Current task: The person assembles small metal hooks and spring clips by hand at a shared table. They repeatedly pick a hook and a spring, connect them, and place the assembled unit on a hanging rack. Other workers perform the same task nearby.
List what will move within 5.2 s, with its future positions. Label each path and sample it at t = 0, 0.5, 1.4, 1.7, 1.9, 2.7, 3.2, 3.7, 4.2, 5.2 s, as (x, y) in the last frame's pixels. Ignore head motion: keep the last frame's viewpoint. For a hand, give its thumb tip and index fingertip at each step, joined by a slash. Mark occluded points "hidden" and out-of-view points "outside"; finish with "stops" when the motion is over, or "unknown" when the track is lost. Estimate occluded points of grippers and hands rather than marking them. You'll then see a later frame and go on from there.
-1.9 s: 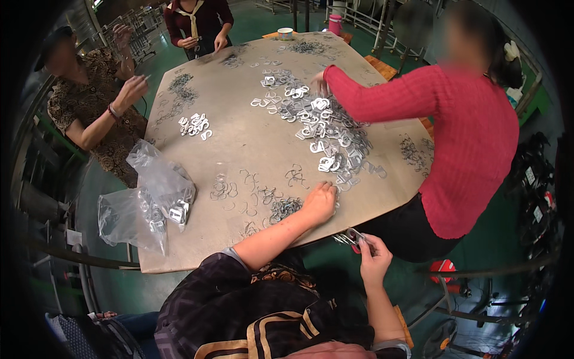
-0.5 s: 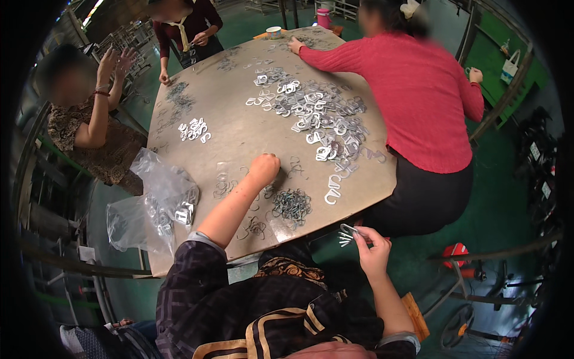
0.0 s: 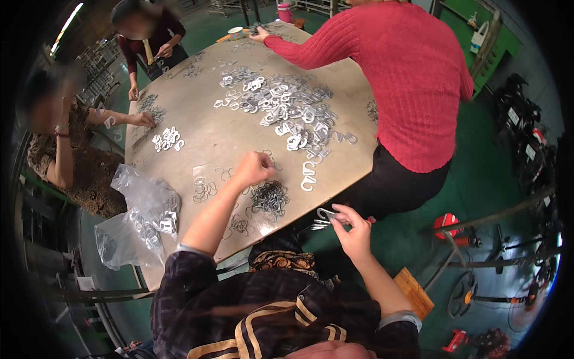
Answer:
chain of linked metal hooks: (323, 219) (326, 218) (317, 242) (313, 229) (318, 227) (330, 232) (329, 232) (325, 225) (325, 229) (308, 243)
flat silver hook: (308, 182) (308, 182) (310, 187) (319, 199) (324, 212) (334, 228) hidden hidden hidden hidden
small wire spring clip: (271, 165) (327, 215) hidden hidden hidden hidden hidden hidden hidden hidden
left hand: (269, 173)/(269, 171) (327, 217)/(323, 214) (327, 242)/(323, 240) (322, 229)/(319, 226) (325, 228)/(321, 224) (269, 169)/(272, 163) (233, 167)/(234, 163) (259, 159)/(259, 159) (318, 232)/(318, 226) (316, 246)/(317, 242)
right hand: (333, 219)/(334, 206) (333, 224)/(337, 205) (312, 179)/(316, 161) (325, 200)/(327, 194) (330, 213)/(330, 210) (344, 228)/(346, 226) (340, 231)/(342, 228) (337, 225)/(339, 222) (328, 229)/(330, 224) (311, 175)/(314, 169)

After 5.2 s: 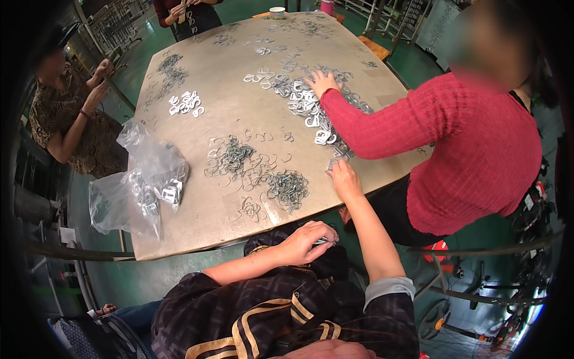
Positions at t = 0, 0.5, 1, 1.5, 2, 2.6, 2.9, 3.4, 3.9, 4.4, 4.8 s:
chain of linked metal hooks: (322, 241) (329, 230) (329, 229) (332, 225) (340, 224) (333, 225) (339, 222) (338, 226) (334, 230) (334, 227) (332, 217)
flat silver hook: (333, 165) (338, 213) (336, 219) (340, 220) hidden hidden hidden hidden hidden hidden hidden
flat silver hook: hidden hidden hidden hidden hidden hidden hidden hidden (341, 154) (342, 162) (347, 200)
small wire spring clip: hidden hidden hidden hidden hidden hidden (279, 142) (343, 218) hidden hidden hidden
left hand: (329, 246)/(331, 242) (331, 233)/(333, 227) (331, 235)/(333, 228) (292, 148)/(294, 143) (269, 143)/(272, 140) (267, 142)/(270, 142) (275, 150)/(274, 151) (337, 224)/(339, 219) (336, 235)/(338, 231) (334, 233)/(335, 228) (332, 222)/(333, 216)
right hand: (329, 173)/(334, 167) (348, 213)/(347, 211) (344, 223)/(344, 218) (347, 225)/(348, 223) (349, 224)/(350, 222) (348, 228)/(349, 225) (347, 225)/(349, 222) (342, 229)/(345, 223) (343, 165)/(346, 156) (349, 163)/(350, 156) (350, 205)/(351, 187)

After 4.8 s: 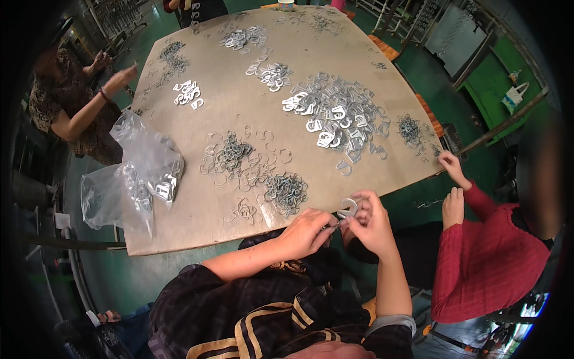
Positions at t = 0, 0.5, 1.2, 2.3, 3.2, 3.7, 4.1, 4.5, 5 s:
chain of linked metal hooks: (330, 226) (340, 231) (334, 232) (330, 231) (336, 234) (332, 240) (328, 231) (334, 229) (329, 232)
flat silver hook: (347, 209) (343, 228) (338, 229) hidden hidden hidden hidden hidden hidden
flat silver hook: (343, 167) (343, 167) (343, 167) (343, 167) (343, 167) (343, 165) (345, 199) (341, 223) (338, 229)
left hand: (330, 232)/(332, 225) (332, 241)/(333, 236) (330, 242)/(332, 236) (319, 228)/(319, 224) (335, 237)/(336, 233) (334, 245)/(334, 240) (332, 236)/(331, 231) (333, 238)/(332, 232) (257, 138)/(257, 138)
right hand: (350, 215)/(353, 197) (347, 235)/(344, 218) (340, 235)/(344, 221) (335, 237)/(350, 215) (336, 241)/(350, 214) (335, 168)/(344, 162) (350, 203)/(353, 195) (345, 230)/(348, 222) (347, 237)/(350, 231)

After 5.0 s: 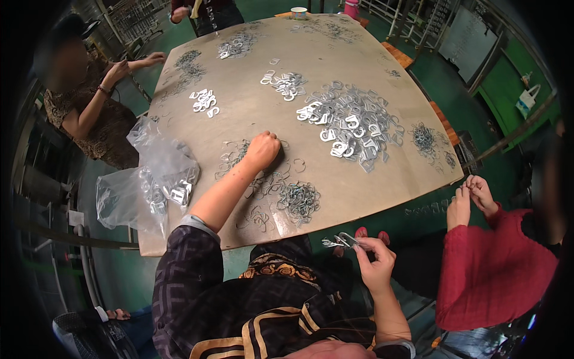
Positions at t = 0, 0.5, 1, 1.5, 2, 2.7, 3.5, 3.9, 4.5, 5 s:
chain of linked metal hooks: (340, 241) (345, 238) (353, 241) (346, 245) (339, 242) (347, 238) (353, 238) (352, 242) (346, 243) (352, 244)
flat silver hook: hidden hidden hidden (377, 165) (374, 190) (354, 234) hidden hidden hidden hidden
small wire spring clip: hidden (336, 223) (355, 238) hidden hidden hidden hidden hidden hidden hidden
small wire spring clip: hidden hidden hidden (301, 165) (301, 165) (303, 166) (357, 233) (360, 237) hidden hidden
left hand: (273, 147)/(273, 146) (328, 221)/(330, 215) (350, 242)/(350, 237) (352, 253)/(351, 248) (347, 248)/(346, 243) (302, 170)/(306, 166) (349, 235)/(349, 231) (352, 240)/(351, 237) (353, 250)/(352, 246) (355, 251)/(352, 245)
right hand: (357, 246)/(360, 241) (359, 244)/(366, 232) (359, 247)/(368, 233) (371, 171)/(380, 161) (375, 194)/(379, 186) (363, 241)/(365, 234) (361, 242)/(372, 226) (360, 246)/(370, 229) (374, 207)/(381, 194) (380, 169)/(383, 158)

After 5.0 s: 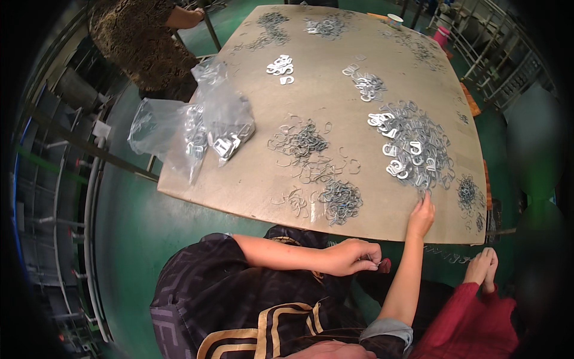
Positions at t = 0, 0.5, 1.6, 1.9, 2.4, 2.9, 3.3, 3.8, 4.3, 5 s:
chain of linked metal hooks: (373, 261) (379, 258) (367, 254) (375, 253) (366, 256) (365, 267) (382, 282) (415, 357) outside hidden
flat silver hook: (423, 193) (384, 256) (388, 267) (394, 270) (398, 285) hidden hidden hidden hidden hidden
small wire spring clip: hidden hidden hidden hidden (386, 276) (402, 295) (423, 327) hidden hidden hidden
left hand: (373, 269)/(373, 262) (372, 271)/(370, 264) (284, 136)/(282, 137) (281, 131)/(282, 132) (379, 278)/(382, 272) (398, 298)/(401, 291) (419, 320)/(428, 315) (401, 238)/(404, 233) (393, 227)/(400, 222) (394, 225)/(402, 220)
right hand: (419, 200)/(426, 192) (388, 261)/(394, 248) (393, 274)/(399, 263) (396, 277)/(404, 266) (392, 284)/(414, 275) (392, 299)/(413, 294) (414, 324)/(420, 327) unknown

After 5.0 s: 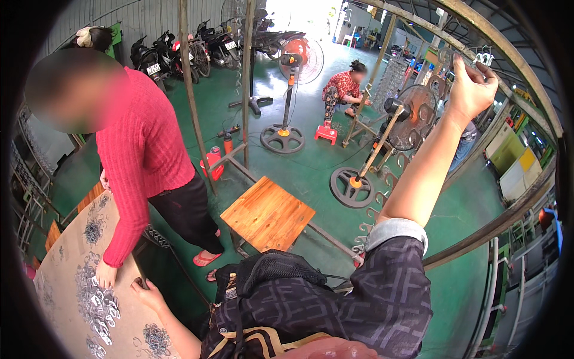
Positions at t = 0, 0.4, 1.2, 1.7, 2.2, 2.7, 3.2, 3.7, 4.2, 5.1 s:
chain of linked metal hooks: (405, 153) (431, 137) (443, 158) (436, 154) (435, 147) (443, 150) (431, 162) stops
right hand: (454, 52)/(475, 63) (482, 45)/(503, 59) (521, 57)/(525, 52) (495, 59)/(513, 72) (496, 53)/(505, 66) (494, 54)/(499, 62) (498, 77)/(502, 83) (363, 235)/(371, 243) (374, 231)/(378, 234) (345, 241)/(347, 241)

